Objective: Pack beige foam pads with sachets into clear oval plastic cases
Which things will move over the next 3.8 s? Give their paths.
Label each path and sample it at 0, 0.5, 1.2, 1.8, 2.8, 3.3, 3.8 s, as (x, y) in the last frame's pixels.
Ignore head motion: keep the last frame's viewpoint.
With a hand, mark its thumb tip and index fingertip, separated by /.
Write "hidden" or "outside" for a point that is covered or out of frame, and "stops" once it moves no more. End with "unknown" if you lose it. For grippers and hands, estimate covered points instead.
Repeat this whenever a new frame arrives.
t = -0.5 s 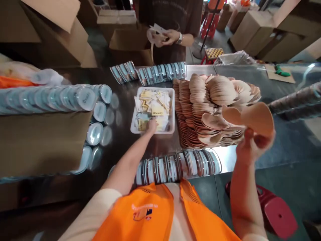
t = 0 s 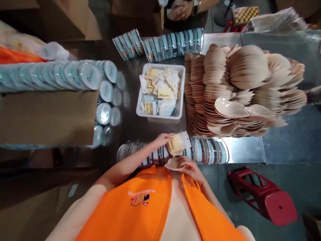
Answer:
beige foam pad: (175, 164) (172, 150) (152, 175) hidden hidden hidden hidden
beige foam pad: (241, 110) (241, 110) (241, 110) (241, 110) (258, 95) (188, 145) (166, 164)
white and yellow sachet: hidden hidden hidden hidden (167, 107) (161, 126) (156, 162)
left hand: (173, 137)/(172, 139) (163, 143)/(168, 137) (144, 162)/(144, 161) (142, 161)/(141, 163) (168, 110)/(163, 106) (158, 120)/(160, 123) (161, 164)/(160, 149)
right hand: (179, 170)/(179, 170) (175, 150)/(181, 141) (151, 180)/(160, 170) (147, 161)/(148, 153) (261, 95)/(259, 92) (187, 166)/(186, 162) (166, 174)/(168, 167)

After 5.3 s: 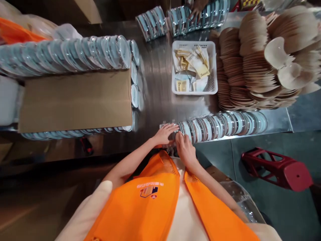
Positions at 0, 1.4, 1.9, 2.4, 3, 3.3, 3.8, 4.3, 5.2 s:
beige foam pad: (284, 64) (290, 58) (256, 97) (211, 167) (199, 153) (185, 160) hidden hidden hidden
white and yellow sachet: hidden (200, 87) (204, 101) (198, 126) (187, 165) (178, 167) hidden hidden hidden
left hand: (173, 140)/(179, 129) (201, 91)/(197, 88) (198, 97)/(199, 99) unknown
right hand: (178, 141)/(178, 131) (284, 65)/(281, 64) (258, 107)/(257, 108) (228, 161)/(216, 162) (202, 156)/(201, 141) (184, 156)/(183, 148) (162, 140)/(161, 129) (166, 143)/(163, 133) (275, 129)/(262, 126)

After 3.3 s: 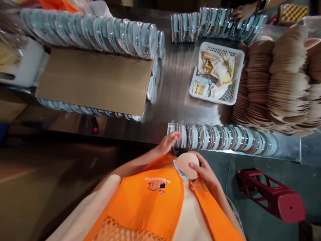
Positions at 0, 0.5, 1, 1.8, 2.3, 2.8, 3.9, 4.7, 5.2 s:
row of clear oval plastic cases: (223, 139) (223, 139) (223, 139) (219, 142) (223, 146) (223, 147) (218, 145) (216, 144) (213, 145)
left hand: (176, 139)/(183, 138) (164, 136)/(176, 128) (166, 141)/(174, 131) (249, 148)/(245, 132) (255, 162)/(258, 143) (258, 160)/(257, 140) (247, 161)/(248, 140) (247, 160)/(250, 141) (245, 158)/(247, 140)
right hand: (189, 161)/(188, 152) (168, 139)/(169, 127) (171, 143)/(171, 133) (285, 157)/(271, 150) (263, 163)/(257, 162) (259, 163)/(255, 166) (243, 158)/(240, 160) unknown

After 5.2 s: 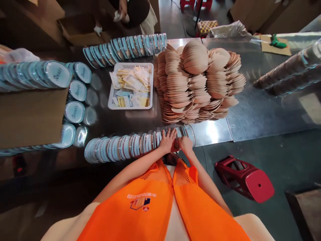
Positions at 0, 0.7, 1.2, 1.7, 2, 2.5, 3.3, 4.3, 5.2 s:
row of clear oval plastic cases: (140, 145) (143, 143) (142, 142) (145, 141) (146, 141) (146, 141) (148, 141) (145, 141) (138, 142)
left hand: (178, 148)/(176, 131) (169, 151)/(170, 133) (168, 149)/(166, 130) (169, 152)/(174, 132) (169, 147)/(178, 135) (172, 150)/(177, 136) (169, 151)/(175, 134) (170, 149)/(172, 130) (167, 151)/(168, 127)

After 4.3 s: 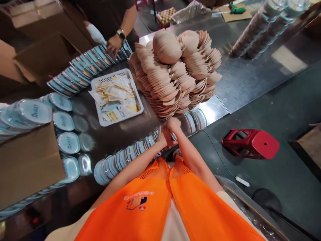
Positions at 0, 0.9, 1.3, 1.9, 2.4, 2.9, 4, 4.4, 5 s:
row of clear oval plastic cases: (150, 144) (144, 147) (147, 147) (147, 146) (147, 146) (148, 150) (146, 148) (149, 146) (149, 147)
left hand: (176, 142)/(171, 124) (175, 145)/(166, 123) (165, 150)/(158, 132) (166, 149)/(158, 131) (165, 148)/(157, 131) (169, 152)/(163, 135) (166, 152)/(160, 132) (156, 158)/(154, 140) (159, 155)/(152, 137)
right hand: (165, 122)/(167, 123) (189, 125)/(190, 121) (169, 148)/(172, 148) unknown

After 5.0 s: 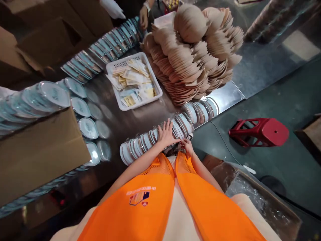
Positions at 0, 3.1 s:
left hand: (180, 139)/(172, 121) (161, 150)/(154, 131)
right hand: (179, 138)/(182, 142) (173, 140)/(174, 141)

